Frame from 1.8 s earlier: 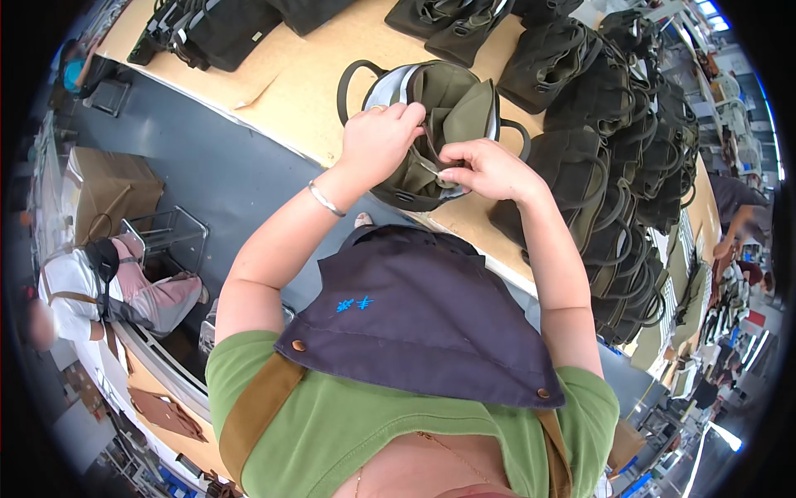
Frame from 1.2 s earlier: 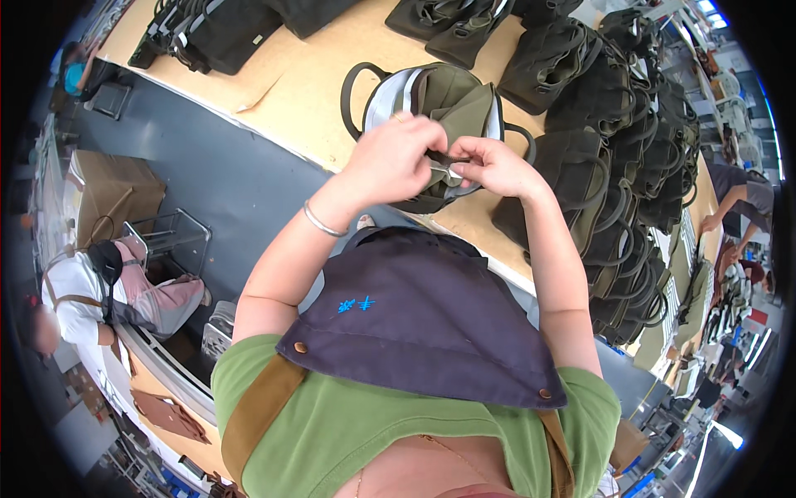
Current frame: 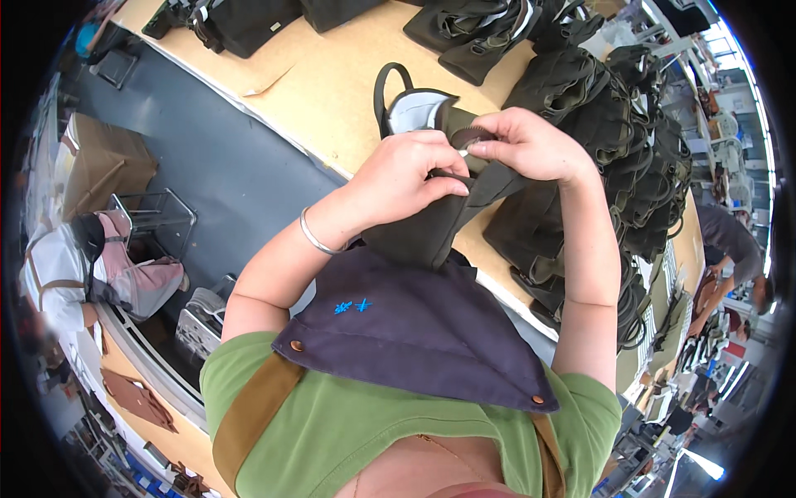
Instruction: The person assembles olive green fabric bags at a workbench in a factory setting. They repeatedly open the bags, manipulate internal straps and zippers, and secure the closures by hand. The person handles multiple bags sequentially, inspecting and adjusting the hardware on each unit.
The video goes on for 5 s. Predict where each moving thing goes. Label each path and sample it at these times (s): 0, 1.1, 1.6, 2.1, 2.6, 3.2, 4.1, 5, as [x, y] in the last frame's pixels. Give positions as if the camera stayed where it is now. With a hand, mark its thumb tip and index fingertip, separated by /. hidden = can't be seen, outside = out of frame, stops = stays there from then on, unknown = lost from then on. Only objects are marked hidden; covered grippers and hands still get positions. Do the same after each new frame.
left hand: [459, 188]/[457, 174] [451, 177]/[444, 168] [451, 177]/[444, 170] [453, 183]/[445, 173] [459, 180]/[449, 172] [458, 181]/[448, 174] [453, 186]/[440, 176] [464, 142]/[464, 140]
right hand: [469, 151]/[465, 150] [475, 160]/[461, 158] [477, 162]/[463, 160] [480, 164]/[464, 163] [484, 158]/[470, 164] [483, 172]/[472, 171] [483, 182]/[474, 175] [486, 165]/[493, 140]

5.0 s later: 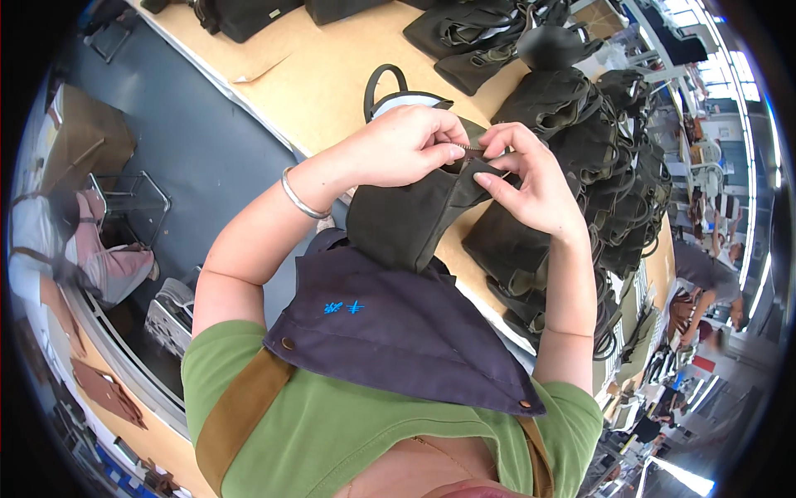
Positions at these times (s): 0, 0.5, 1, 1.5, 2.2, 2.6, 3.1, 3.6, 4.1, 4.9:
olive green fabric bag: [417, 187] [423, 193] [421, 196] [434, 184] [430, 187] [431, 185] [428, 184] [453, 150] [442, 146] [441, 144]
left hand: [460, 153]/[459, 151] [467, 154]/[466, 152] [466, 158]/[464, 155] [475, 192]/[466, 177] [472, 205]/[459, 196] [478, 197]/[463, 191] [462, 182]/[462, 180] [380, 181]/[395, 174] [439, 182]/[438, 172] [412, 179]/[425, 182]
right hand: [479, 177]/[488, 153] [483, 171]/[490, 167] [478, 173]/[488, 166] [492, 176]/[512, 151] [490, 175]/[523, 161] [491, 176]/[522, 164] [485, 180]/[493, 156] [516, 202]/[520, 192] [508, 192]/[504, 184] [440, 193]/[438, 187]

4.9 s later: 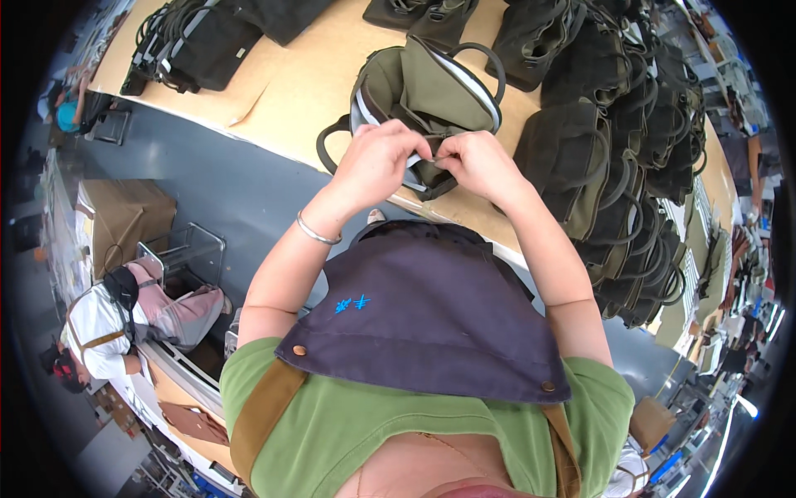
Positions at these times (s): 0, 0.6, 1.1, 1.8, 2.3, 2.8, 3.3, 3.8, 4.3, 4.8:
olive green fabric bag: [425, 115] [438, 152] [436, 157] [438, 156] [438, 155] [432, 153] [428, 153] [431, 153] [433, 153] [435, 147]
left hand: [405, 159]/[419, 158] [413, 157]/[415, 152] [415, 158]/[410, 143] [419, 156]/[407, 142] [417, 157]/[406, 142] [415, 148]/[404, 137] [415, 140]/[405, 134] [417, 140]/[406, 136] [421, 136]/[411, 127] [408, 139]/[411, 130]
right hand: [445, 163]/[441, 158] [448, 157]/[444, 150] [446, 161]/[440, 156] [451, 159]/[442, 155] [437, 173]/[437, 167] [441, 134]/[442, 132] [444, 136]/[441, 132] [447, 137]/[440, 133] [447, 138]/[441, 133] [422, 160]/[438, 151]

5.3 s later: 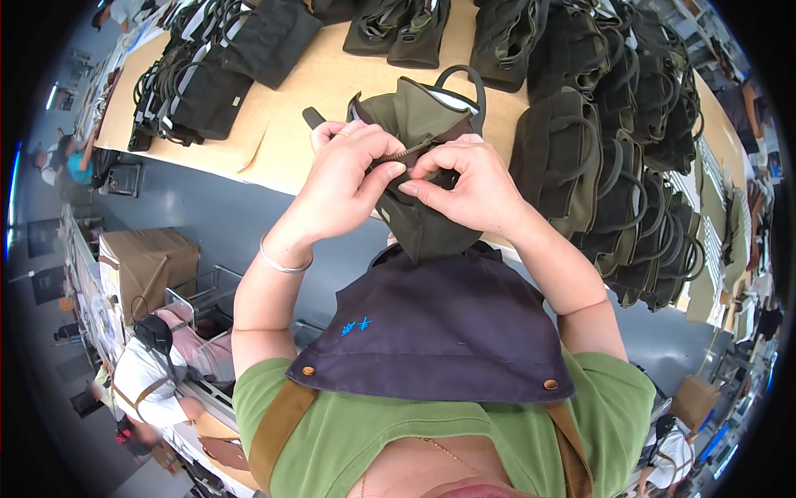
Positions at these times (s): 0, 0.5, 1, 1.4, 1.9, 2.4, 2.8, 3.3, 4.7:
olive green fabric bag: [423, 169] [418, 175] [421, 182] [420, 184] [416, 182] [418, 183] [416, 185] [418, 183] [412, 185]
left hand: [397, 173]/[395, 164] [367, 171]/[365, 156] [409, 188]/[414, 178] [408, 194]/[413, 187] [399, 184]/[403, 166] [396, 180]/[397, 169] [398, 188]/[394, 180] [393, 193]/[391, 182] [391, 173]/[392, 163]
right hand: [410, 193]/[420, 179] [440, 193]/[445, 171] [446, 176]/[443, 171] [442, 166]/[434, 161] [449, 168]/[441, 164] [442, 172]/[431, 165] [447, 179]/[433, 173] [448, 178]/[439, 171] [445, 184]/[442, 172]

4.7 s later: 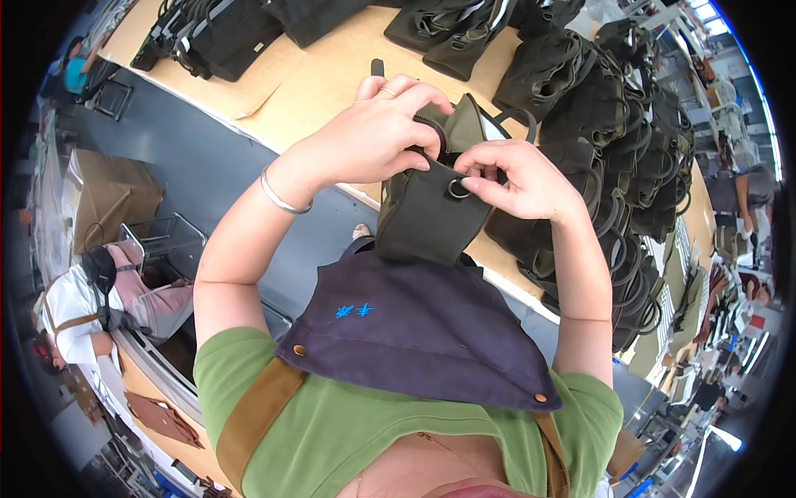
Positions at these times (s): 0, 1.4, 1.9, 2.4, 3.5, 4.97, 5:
olive green fabric bag: [435, 181] [441, 184] [450, 176] [466, 163] [486, 132] stops
olive green fabric bag: [420, 22] [420, 22] [420, 22] [420, 22] [420, 22] [387, 117] [388, 121]
left hand: [418, 163]/[423, 154] [443, 172]/[446, 165] [392, 97]/[379, 67] [428, 134]/[434, 117] [385, 172]/[383, 148] [304, 69]/[314, 76] [301, 73]/[311, 80]
right hand: [467, 189]/[465, 177] [455, 179]/[463, 176] [454, 193]/[468, 197] [483, 175]/[510, 164] [495, 84]/[513, 58] [496, 142]/[486, 140] [492, 150]/[483, 147]

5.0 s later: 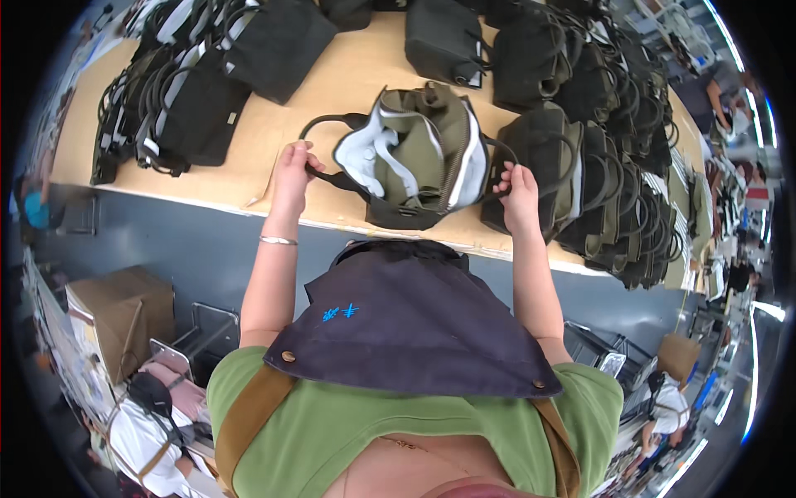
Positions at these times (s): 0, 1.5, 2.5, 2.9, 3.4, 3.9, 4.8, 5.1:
olive green fabric bag: [410, 157] [413, 153] [418, 154] [417, 188] [415, 191] stops
left hand: [305, 137]/[316, 140] [405, 200]/[436, 188] [428, 232]/[426, 220] [428, 204]/[431, 194] [427, 187]/[419, 177] [426, 185]/[416, 182] stops
right hand: [520, 159]/[509, 157] [465, 195]/[457, 168] [442, 176]/[441, 168] [424, 127]/[428, 128] [440, 154]/[441, 156] [442, 164]/[434, 165] [441, 165]/[434, 172] [436, 162]/[432, 173]

